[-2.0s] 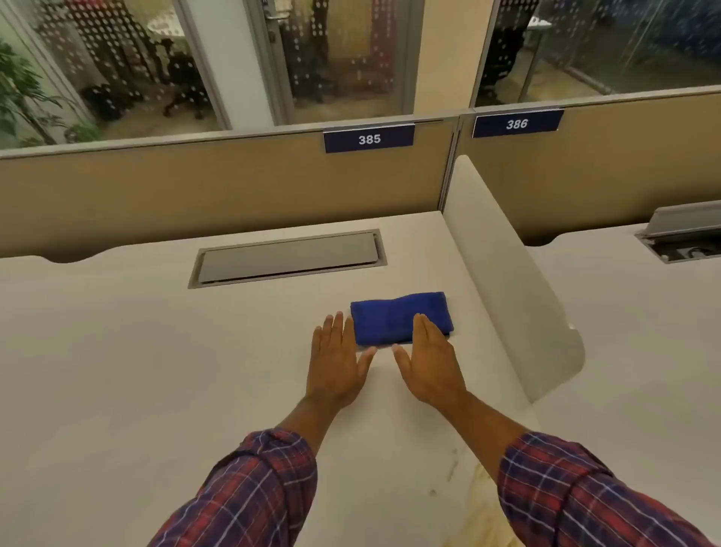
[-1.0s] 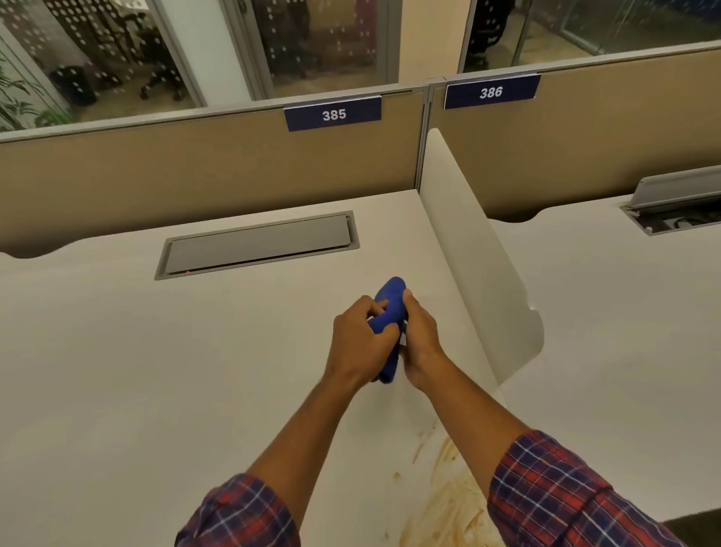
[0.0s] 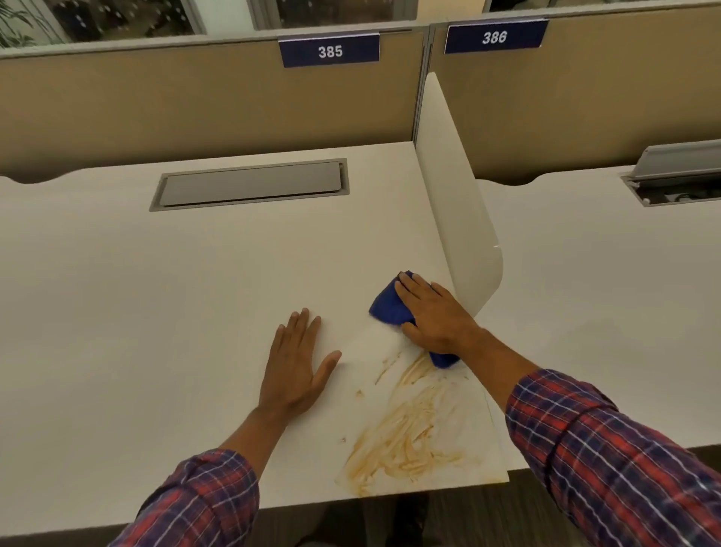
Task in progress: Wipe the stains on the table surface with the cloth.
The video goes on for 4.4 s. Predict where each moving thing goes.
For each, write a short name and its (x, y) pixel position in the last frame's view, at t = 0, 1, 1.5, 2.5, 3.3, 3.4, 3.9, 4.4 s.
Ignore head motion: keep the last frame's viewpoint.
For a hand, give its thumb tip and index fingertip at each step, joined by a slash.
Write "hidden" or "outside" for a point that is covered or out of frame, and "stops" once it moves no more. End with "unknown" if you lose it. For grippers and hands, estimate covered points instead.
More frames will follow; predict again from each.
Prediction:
blue cloth: (412, 316) (434, 337) (428, 342) (434, 359) (372, 382) (376, 406) (365, 381) (376, 383)
left hand: (334, 351)/(313, 316) (332, 350)/(315, 318) (333, 351)/(314, 319) (295, 387)/(276, 352) (294, 393)/(274, 350) (284, 399)/(264, 354) (242, 422)/(226, 379) (241, 422)/(227, 380)
right hand: (405, 320)/(400, 280) (422, 348)/(413, 312) (414, 354)/(408, 318) (412, 360)/(418, 324) (358, 391)/(357, 352) (360, 415)/(353, 372) (345, 388)/(346, 350) (360, 384)/(363, 346)

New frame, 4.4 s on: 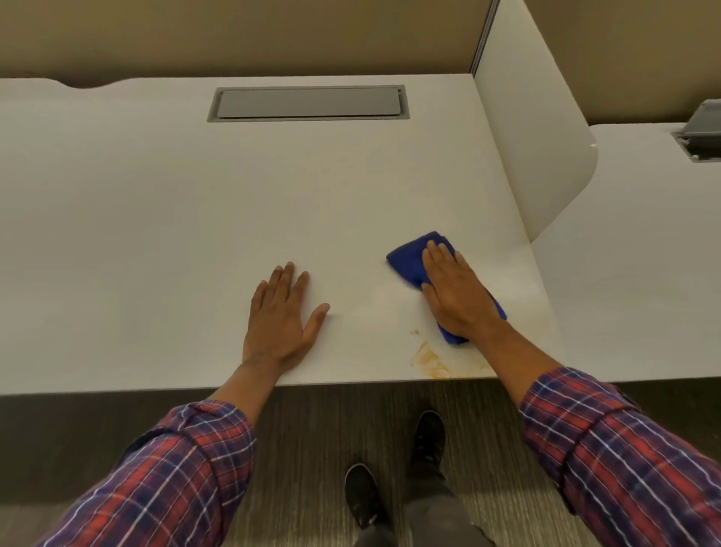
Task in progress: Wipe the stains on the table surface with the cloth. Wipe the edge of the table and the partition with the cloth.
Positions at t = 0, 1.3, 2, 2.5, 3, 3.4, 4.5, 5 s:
blue cloth: (445, 285) (373, 348) (509, 278) (436, 285) (370, 318) (343, 387) (639, 330) (587, 305)
left hand: (321, 306)/(300, 274) (305, 296)/(301, 271) (347, 295)/(331, 278) (348, 290)/(326, 273) (327, 281)/(315, 267) (311, 288)/(308, 275) (526, 260)/(502, 236) (530, 250)/(504, 220)
right hand: (430, 285)/(432, 252) (359, 365)/(345, 327) (497, 278)/(495, 250) (416, 289)/(421, 254) (350, 329)/(348, 294) (330, 383)/(316, 356) (664, 310)/(626, 300) (603, 281)/(585, 274)

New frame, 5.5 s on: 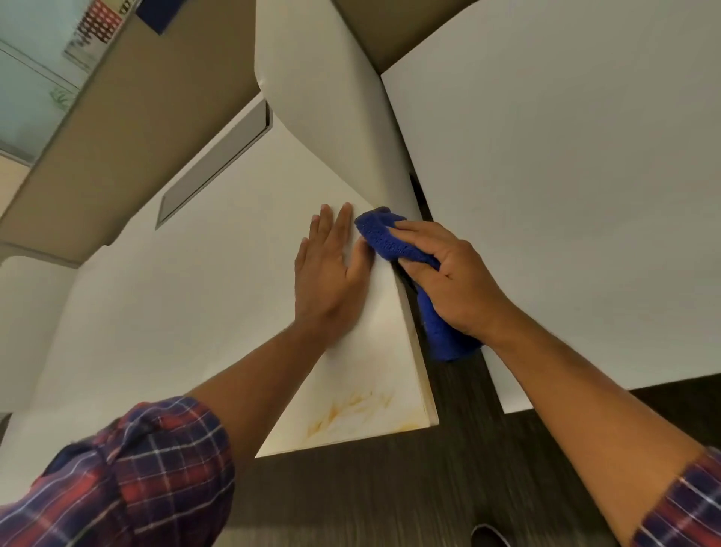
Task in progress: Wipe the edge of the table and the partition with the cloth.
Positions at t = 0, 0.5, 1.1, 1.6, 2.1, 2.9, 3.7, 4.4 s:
blue cloth: (422, 280) (441, 274) (444, 292) (461, 386) (442, 360) (471, 437) (502, 451) (505, 464)
left hand: (363, 236)/(345, 204) (364, 235)/(342, 204) (367, 235)/(340, 204) (356, 233)/(340, 211) (361, 249)/(345, 219) (367, 247)/(346, 218) stops
right hand: (405, 264)/(391, 231) (433, 247)/(419, 221) (441, 265)/(425, 232) (449, 351)/(421, 308) (434, 331)/(414, 292) (457, 414)/(428, 364) (498, 397)/(476, 368) (488, 424)/(464, 389)

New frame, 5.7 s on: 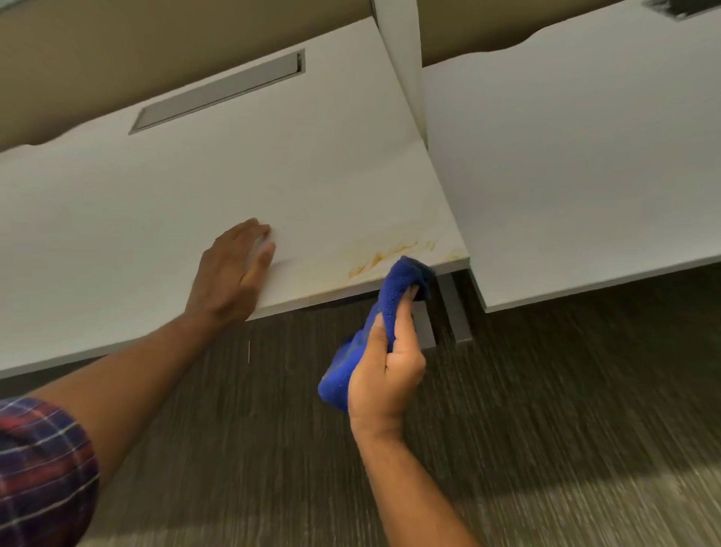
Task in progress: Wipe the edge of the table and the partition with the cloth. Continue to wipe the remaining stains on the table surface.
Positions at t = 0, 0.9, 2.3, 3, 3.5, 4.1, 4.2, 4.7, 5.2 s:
blue cloth: (372, 333) (324, 345) (273, 328) (257, 336) (173, 388) (484, 210) (477, 170) (406, 204) (409, 225)
left hand: (267, 245)/(266, 228) (256, 241)/(265, 248) (193, 272)/(208, 248) (188, 273)/(207, 249) (182, 268)/(207, 253) (201, 249)/(210, 260) (209, 233)/(216, 254) (242, 244)/(235, 242) (240, 248)/(234, 238)
right hand: (388, 318)/(415, 286) (348, 335)/(386, 309) (270, 324)/(304, 303) (260, 330)/(295, 309) (210, 366)/(223, 327) (505, 167)/(496, 121) (489, 130)/(472, 94) (384, 209)/(375, 181) (394, 221)/(383, 194)

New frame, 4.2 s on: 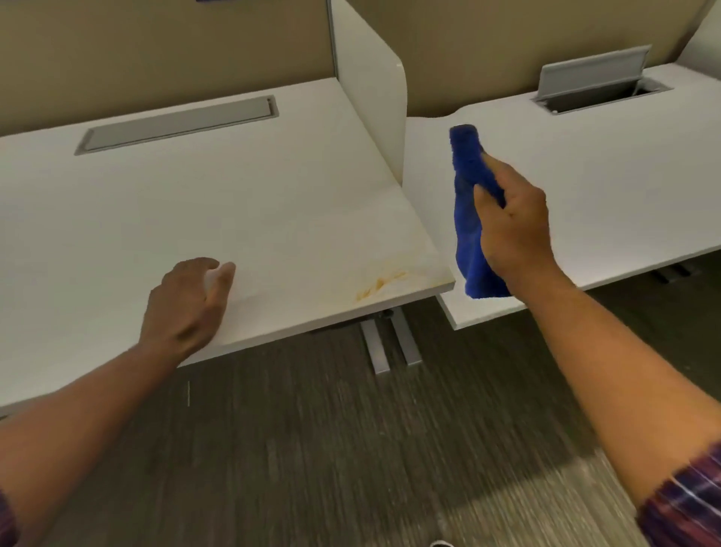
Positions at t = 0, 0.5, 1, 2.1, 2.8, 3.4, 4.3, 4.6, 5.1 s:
blue cloth: (473, 217) (401, 239) (405, 256) (381, 240) (301, 277) (255, 282) (368, 171) (377, 219) (319, 227)
left hand: (225, 261)/(217, 282) (251, 272)/(236, 270) (250, 275)/(234, 267) (239, 276)/(231, 264) (188, 259)/(194, 253) (123, 296)/(124, 280) (117, 292)/(121, 276) (123, 293)/(124, 279) (130, 264)/(126, 263)
right hand: (483, 190)/(469, 163) (385, 243)/(371, 219) (395, 253)/(379, 230) (372, 222)/(371, 191) (262, 292)/(266, 256) (236, 305)/(264, 261) (370, 157)/(362, 171) (352, 224)/(368, 190) (323, 207)/(316, 184)

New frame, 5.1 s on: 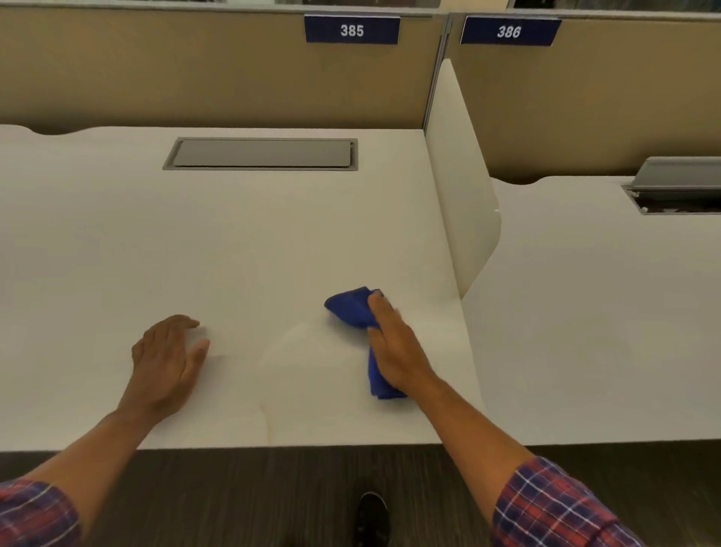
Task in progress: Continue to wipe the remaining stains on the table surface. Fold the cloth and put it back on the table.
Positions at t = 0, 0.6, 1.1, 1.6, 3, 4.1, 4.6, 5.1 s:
blue cloth: (374, 338) (412, 278) (338, 299) (286, 362) (76, 431) (227, 277) (332, 236) (368, 214)
left hand: (200, 340)/(194, 324) (210, 335)/(201, 313) (210, 336)/(199, 307) (193, 344)/(191, 310) outside/(14, 332) (217, 252)/(232, 249) (290, 201)/(307, 201) (333, 206)/(316, 190)
right hand: (382, 321)/(381, 290) (392, 275)/(407, 248) (320, 301)/(325, 267) (260, 374)/(266, 331) (92, 397)/(81, 381) (309, 259)/(321, 262) (382, 218)/(372, 226) (406, 201)/(421, 190)

